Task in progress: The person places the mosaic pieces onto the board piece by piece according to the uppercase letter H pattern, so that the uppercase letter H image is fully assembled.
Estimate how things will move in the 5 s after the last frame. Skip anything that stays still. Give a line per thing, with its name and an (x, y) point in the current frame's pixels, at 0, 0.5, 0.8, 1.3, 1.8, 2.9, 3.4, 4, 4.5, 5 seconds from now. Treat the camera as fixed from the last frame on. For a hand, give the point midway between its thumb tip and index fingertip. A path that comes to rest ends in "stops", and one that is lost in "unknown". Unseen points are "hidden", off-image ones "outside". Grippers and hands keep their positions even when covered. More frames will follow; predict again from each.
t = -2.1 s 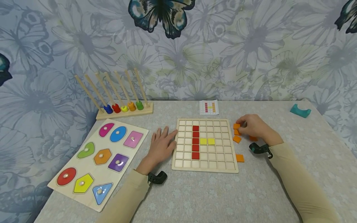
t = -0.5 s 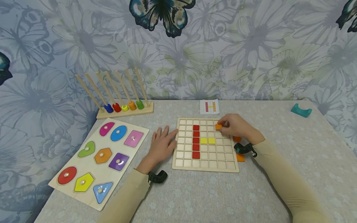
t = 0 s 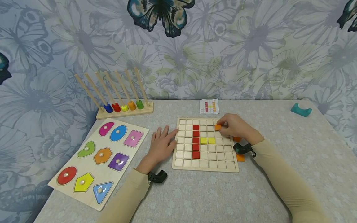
orange square tile: hidden hidden hidden hidden hidden (238, 131) (238, 131) (239, 130) (237, 130) (230, 131)
right hand: (214, 127) (214, 128) (214, 128) (214, 127) (228, 128) (233, 132) (234, 132) (234, 131) (234, 131) (226, 132)

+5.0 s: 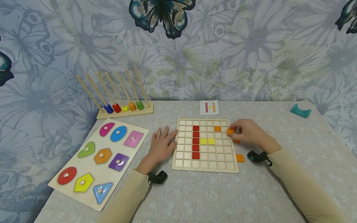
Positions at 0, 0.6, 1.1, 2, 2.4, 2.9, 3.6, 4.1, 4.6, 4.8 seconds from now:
orange square tile: (230, 131) (222, 134) (219, 134) stops
right hand: (226, 133) (218, 134) (214, 135) (214, 136) (214, 136) (215, 136) (225, 133) (240, 136) (246, 137) (247, 138)

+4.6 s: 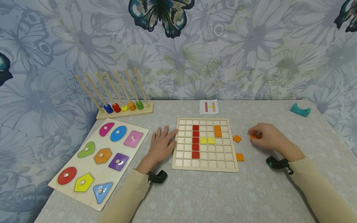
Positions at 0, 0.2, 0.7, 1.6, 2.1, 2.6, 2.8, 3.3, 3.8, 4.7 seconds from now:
orange square tile: (253, 136) (254, 136) (255, 137) (253, 135) (249, 135) (236, 134) (230, 134) (223, 136) (222, 138) (220, 140)
right hand: (245, 136) (247, 137) (249, 139) (248, 137) (244, 137) (231, 136) (224, 137) (217, 138) (217, 139) (215, 141)

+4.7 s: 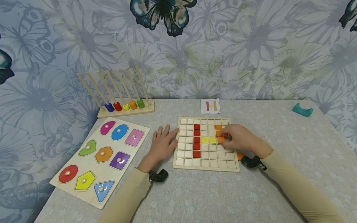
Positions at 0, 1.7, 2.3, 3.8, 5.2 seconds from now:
right hand: (216, 141) (232, 138) (238, 138) (238, 137) (230, 140)

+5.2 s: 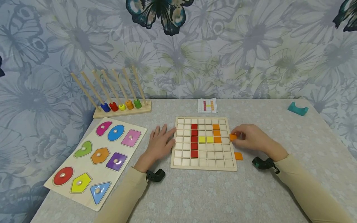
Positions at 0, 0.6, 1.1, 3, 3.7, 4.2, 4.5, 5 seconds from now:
orange square tile: (233, 137) (225, 140) (220, 142) (219, 147) stops
right hand: (228, 139) (220, 141) (215, 145) (214, 148) (214, 147) (222, 147) (231, 151) (233, 156)

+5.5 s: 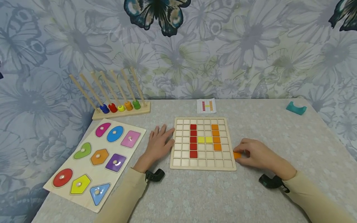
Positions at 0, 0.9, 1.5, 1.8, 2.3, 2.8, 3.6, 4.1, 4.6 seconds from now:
orange square tile: (237, 155) (239, 153) (239, 152) (238, 153) (239, 152) (232, 151) (224, 153) (220, 153) (219, 154)
right hand: (230, 156) (233, 154) (232, 154) (233, 154) (232, 153) (225, 153) (218, 154) (214, 155) (213, 156)

